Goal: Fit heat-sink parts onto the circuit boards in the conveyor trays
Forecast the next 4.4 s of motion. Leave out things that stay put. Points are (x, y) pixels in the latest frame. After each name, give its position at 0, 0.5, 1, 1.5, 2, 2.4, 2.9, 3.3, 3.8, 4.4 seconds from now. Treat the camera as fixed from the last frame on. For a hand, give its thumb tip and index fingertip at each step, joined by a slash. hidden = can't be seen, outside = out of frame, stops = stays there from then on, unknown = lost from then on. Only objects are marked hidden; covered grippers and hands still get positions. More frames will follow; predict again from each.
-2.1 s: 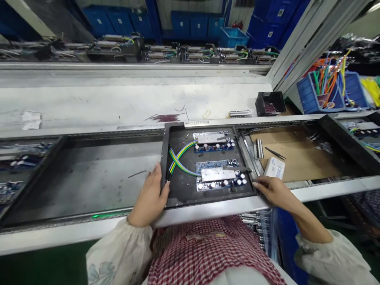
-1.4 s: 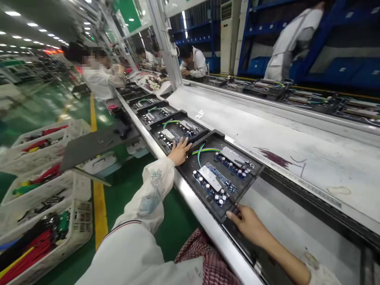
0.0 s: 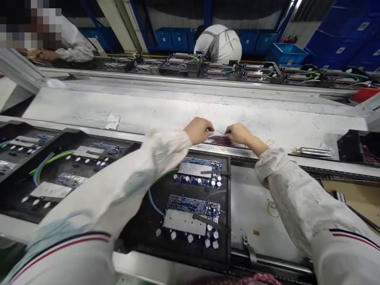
short maroon wire: (220, 132) (194, 150) (191, 157) (191, 155) (191, 156) (191, 156) (191, 156) (191, 158) stops
left hand: (210, 132)/(209, 134) (192, 151)/(192, 151) (189, 160)/(190, 157) (189, 157)/(190, 154) (189, 158)/(190, 156) (189, 157)/(190, 156) (189, 158)/(190, 157) (189, 160)/(192, 154) stops
right hand: (225, 136)/(226, 135) (197, 155)/(200, 155) (193, 158)/(194, 160) (194, 156)/(195, 159) (194, 157)/(194, 159) (195, 158)/(194, 160) (195, 158)/(194, 160) (196, 159)/(194, 162) (197, 161)/(198, 164) (198, 163)/(198, 165)

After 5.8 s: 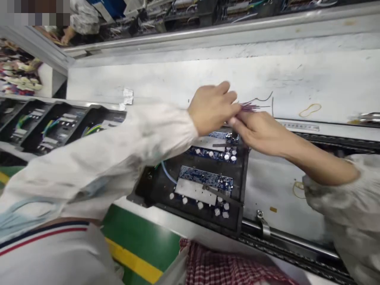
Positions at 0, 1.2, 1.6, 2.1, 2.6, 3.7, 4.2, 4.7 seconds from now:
black tray with two circuit boards: (195, 170) (195, 170) (195, 170) (195, 170) (212, 171) (157, 153) (132, 139) (132, 139)
short maroon wire: (234, 116) (195, 173) (193, 174) (192, 177) hidden hidden hidden hidden
left hand: (230, 110)/(228, 113) (188, 174)/(192, 170) (185, 173)/(193, 166) (185, 173)/(194, 167) (145, 175)/(142, 154) (119, 190)/(120, 191) unknown
right hand: (231, 119)/(236, 128) (200, 175)/(199, 174) (198, 178)/(194, 181) (200, 179)/(196, 182) (249, 182)/(249, 182) (165, 169)/(174, 171) (247, 211)/(265, 207) unknown

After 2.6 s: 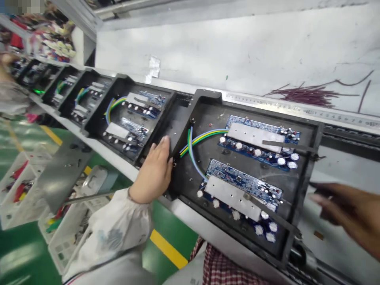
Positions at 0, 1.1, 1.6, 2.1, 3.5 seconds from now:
black tray with two circuit boards: (245, 170) (182, 138) (159, 117) stops
left hand: (171, 160)/(171, 137) (145, 173)/(145, 173) unknown
right hand: (308, 200)/(304, 199) (195, 158)/(205, 163) (319, 248)/(364, 258) unknown

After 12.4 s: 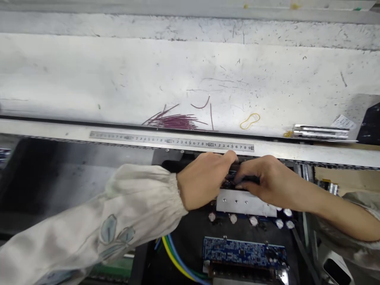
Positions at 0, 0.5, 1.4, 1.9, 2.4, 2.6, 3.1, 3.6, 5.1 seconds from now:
short maroon wire: hidden (176, 107) (215, 168) (240, 122) (243, 117) stops
short maroon wire: hidden hidden hidden (161, 113) (173, 81) (261, 269) (234, 253) (233, 252) hidden
left hand: (217, 172)/(232, 165) (175, 111)/(173, 106) (222, 193)/(219, 194) (163, 117)/(158, 112) (165, 114)/(181, 103) (247, 275)/(240, 253) (227, 255)/(232, 255) (224, 253)/(230, 255) (159, 263)/(146, 218)
right hand: (242, 182)/(235, 190) (305, 219)/(290, 199) (237, 229)/(234, 194) (244, 113)/(253, 101) (272, 161)/(264, 147) (254, 278)/outside (241, 256)/(234, 250) (241, 255)/(234, 249) (242, 264)/(237, 270)

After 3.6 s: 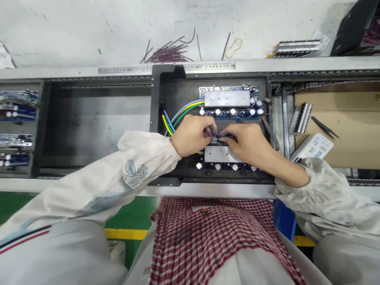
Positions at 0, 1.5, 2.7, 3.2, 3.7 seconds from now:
black tray with two circuit boards: (213, 128) (213, 128) hidden hidden (147, 101)
left hand: (210, 138)/(213, 137) (163, 135)/(151, 113) unknown

